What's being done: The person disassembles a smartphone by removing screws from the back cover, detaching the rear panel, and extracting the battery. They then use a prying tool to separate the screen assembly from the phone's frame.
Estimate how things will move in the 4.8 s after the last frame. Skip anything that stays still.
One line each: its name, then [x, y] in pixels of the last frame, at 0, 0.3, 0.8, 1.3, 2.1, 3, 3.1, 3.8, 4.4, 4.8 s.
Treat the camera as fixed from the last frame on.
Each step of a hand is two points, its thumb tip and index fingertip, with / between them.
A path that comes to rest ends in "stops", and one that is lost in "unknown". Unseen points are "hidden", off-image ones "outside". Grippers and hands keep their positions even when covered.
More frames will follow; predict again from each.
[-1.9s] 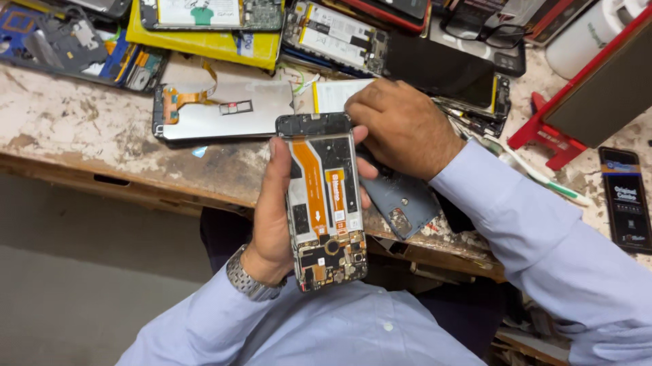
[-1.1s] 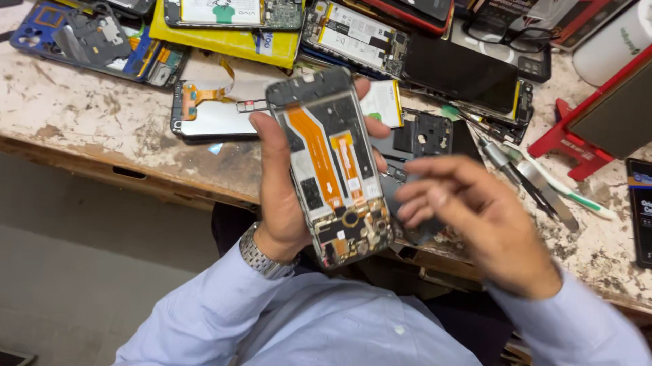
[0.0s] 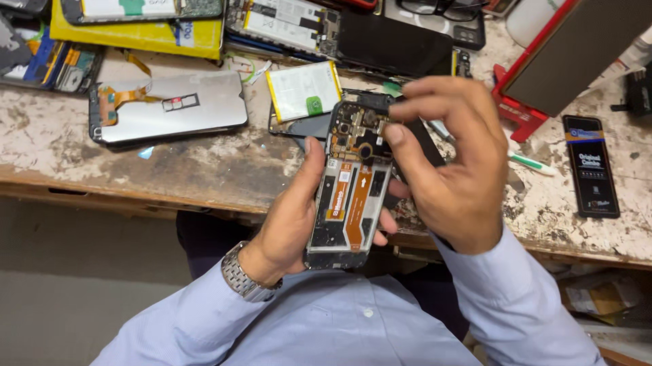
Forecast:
black smartphone with back cover removed: [348, 186] [351, 187] [360, 184] [372, 173] [370, 134] [374, 117] [373, 118] [367, 137] [347, 147] [330, 163]
thin flat metal prying blade: [511, 179] [511, 179] [511, 179] [511, 179] [511, 179] [511, 179] [511, 179] [511, 179] [511, 179] [477, 140]
left hand: [306, 143]/[384, 157] [304, 145]/[384, 161] [324, 165]/[374, 158] [335, 142]/[394, 151] [318, 93]/[405, 112] [362, 78]/[378, 51] [363, 78]/[377, 50] [365, 91]/[352, 61] [325, 84]/[341, 40] [260, 86]/[333, 72]
right hand: [394, 129]/[404, 114] [377, 171]/[385, 157] [368, 171]/[373, 159] [383, 151]/[403, 134] [369, 180]/[381, 166] [377, 195]/[388, 142] [374, 205]/[388, 144] [379, 199]/[379, 145] [419, 195]/[394, 174] [486, 147]/[501, 148]

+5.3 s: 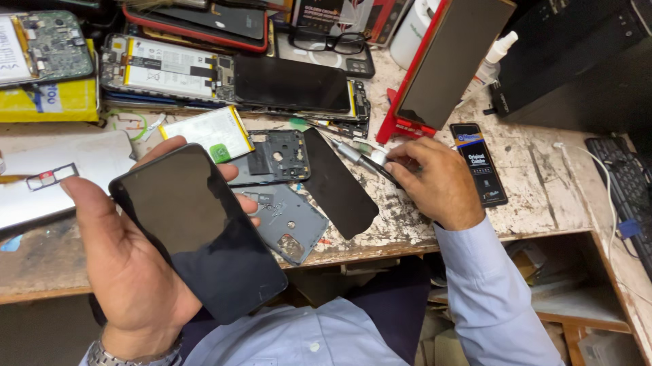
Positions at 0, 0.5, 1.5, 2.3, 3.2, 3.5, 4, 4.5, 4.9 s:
black smartphone with back cover removed: [199, 232] [229, 251] [266, 280] [266, 283] [272, 275] [270, 276] [265, 282] [268, 303] [271, 323]
thin flat metal prying blade: [381, 159] [382, 162] [326, 212] [330, 203] [309, 206] [304, 207] [299, 208] [310, 236] [312, 263]
left hand: [64, 182]/[183, 142] [111, 196]/[221, 161] [193, 217]/[290, 205] [186, 221]/[281, 203] [184, 229]/[286, 203] [181, 232]/[284, 203] [193, 243]/[282, 209] [204, 267]/[295, 240] [218, 281]/[300, 265]
right hand: [388, 166]/[392, 155] [387, 171]/[393, 161] [323, 209]/[324, 198] [343, 206]/[348, 196] [322, 206]/[321, 203] [319, 205]/[320, 199] [312, 207]/[312, 200] [320, 232]/[319, 233] [326, 267]/[321, 260]

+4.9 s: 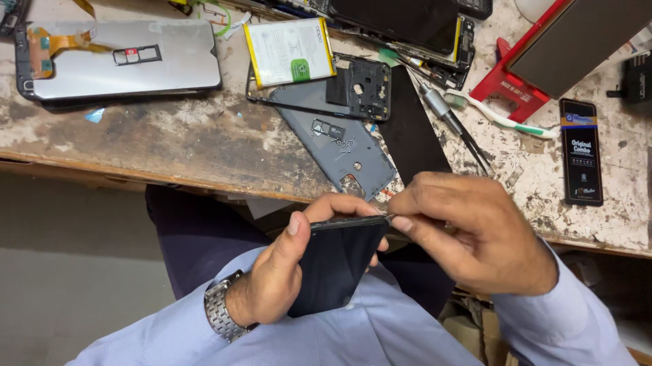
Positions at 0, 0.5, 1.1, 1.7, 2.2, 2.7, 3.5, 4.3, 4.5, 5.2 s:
black smartphone with back cover removed: [334, 264] [341, 267] [342, 271] [338, 266] [344, 271] [340, 259] [322, 155] [326, 144] [319, 129] [377, 219]
thin flat metal prying blade: [388, 216] hidden hidden hidden hidden hidden [420, 194] [435, 181] [438, 181] [465, 188]
left hand: [294, 207]/[370, 215] [308, 216]/[379, 226] [314, 218]/[378, 231] [309, 213]/[373, 219] [317, 217]/[375, 226] [304, 196]/[369, 212] [165, 111]/[325, 84] [160, 99]/[317, 67] [158, 77]/[307, 47] [335, 152]/[417, 163]
right hand: [401, 223]/[395, 215] [412, 243]/[398, 229] [422, 259]/[403, 242] [405, 245]/[407, 229] [432, 265]/[409, 246] [408, 233]/[408, 227] [431, 200]/[435, 192] [444, 190]/[452, 180] [450, 189]/[451, 183] [461, 189]/[493, 181]

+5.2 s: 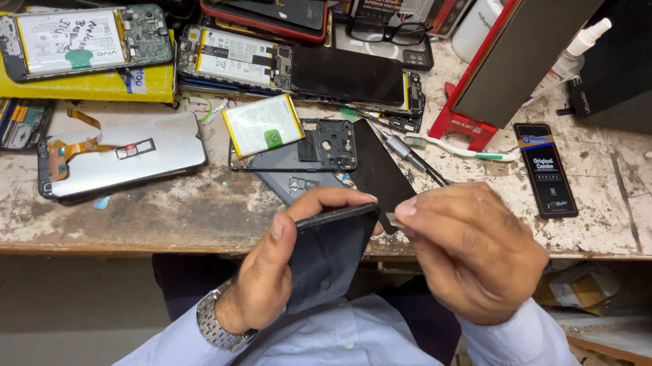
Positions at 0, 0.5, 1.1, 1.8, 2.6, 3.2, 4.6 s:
black smartphone with back cover removed: [328, 256] [326, 257] [325, 270] [328, 290] [335, 290] [332, 291] [335, 299]
thin flat metal prying blade: [395, 220] [378, 218] [407, 208] [373, 236] [364, 233] [369, 238] [374, 238]
left hand: [276, 207]/[363, 202] [280, 207]/[365, 201] [267, 195]/[347, 194] [274, 235]/[336, 225] [287, 255]/[345, 234] [283, 252]/[340, 234] [293, 239]/[351, 238]
right hand: [397, 220]/[410, 212] [389, 219]/[387, 213] [407, 217]/[383, 187] [385, 243]/[385, 231] [377, 239]/[375, 233] [380, 240]/[383, 233] [389, 242]/[384, 232]

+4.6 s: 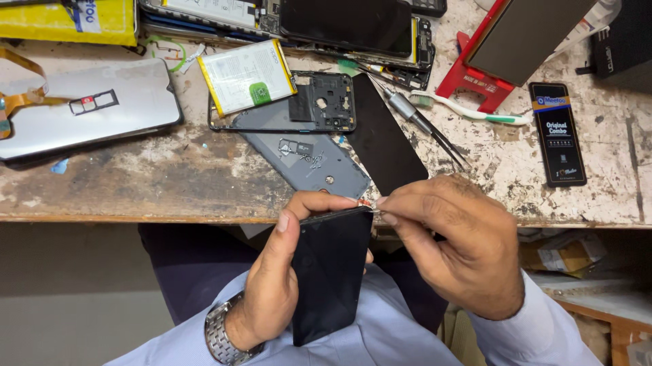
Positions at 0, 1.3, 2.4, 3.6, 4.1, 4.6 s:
black smartphone with back cover removed: [330, 274] [331, 282] [327, 274] [360, 280] [317, 274] [321, 273]
thin flat metal prying blade: [375, 208] [383, 235] [375, 223] hidden [364, 230] [354, 228]
left hand: [283, 209]/[349, 208] [293, 221]/[357, 220] [306, 223]/[332, 220] [333, 258]/[332, 245] [286, 224]/[283, 209] [285, 226]/[283, 214]
right hand: [391, 214]/[388, 203] [395, 228]/[389, 233] [389, 228]/[388, 217] [376, 265]/[366, 226] [373, 235]/[377, 226] [362, 235]/[365, 229]

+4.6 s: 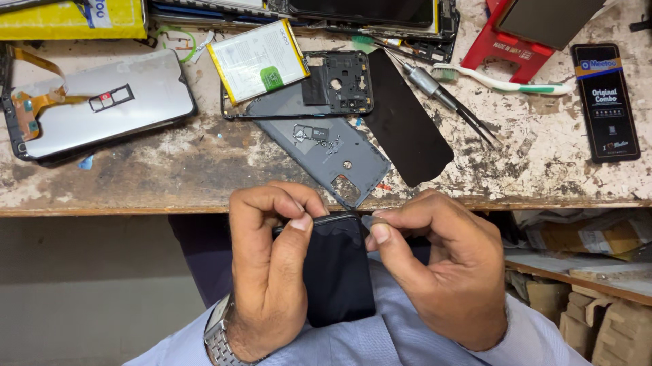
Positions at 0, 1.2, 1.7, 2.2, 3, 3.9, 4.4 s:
black smartphone with back cover removed: [334, 269] [330, 282] [322, 273] [320, 268] [321, 261] [325, 269] [320, 270]
thin flat metal prying blade: [370, 222] [365, 237] [366, 237] [389, 287] [410, 300] hidden hidden
left hand: [297, 221]/[293, 209] [302, 236]/[329, 232] [285, 224]/[312, 222] [279, 222]/[308, 222] [285, 214]/[311, 217] [288, 224]/[314, 231] [298, 208]/[322, 186]
right hand: [378, 229]/[381, 222] [374, 254]/[373, 238] [374, 246]/[380, 233] [361, 253]/[361, 252] [362, 270]/[374, 273] [365, 303]/[378, 309] [367, 293]/[368, 295]

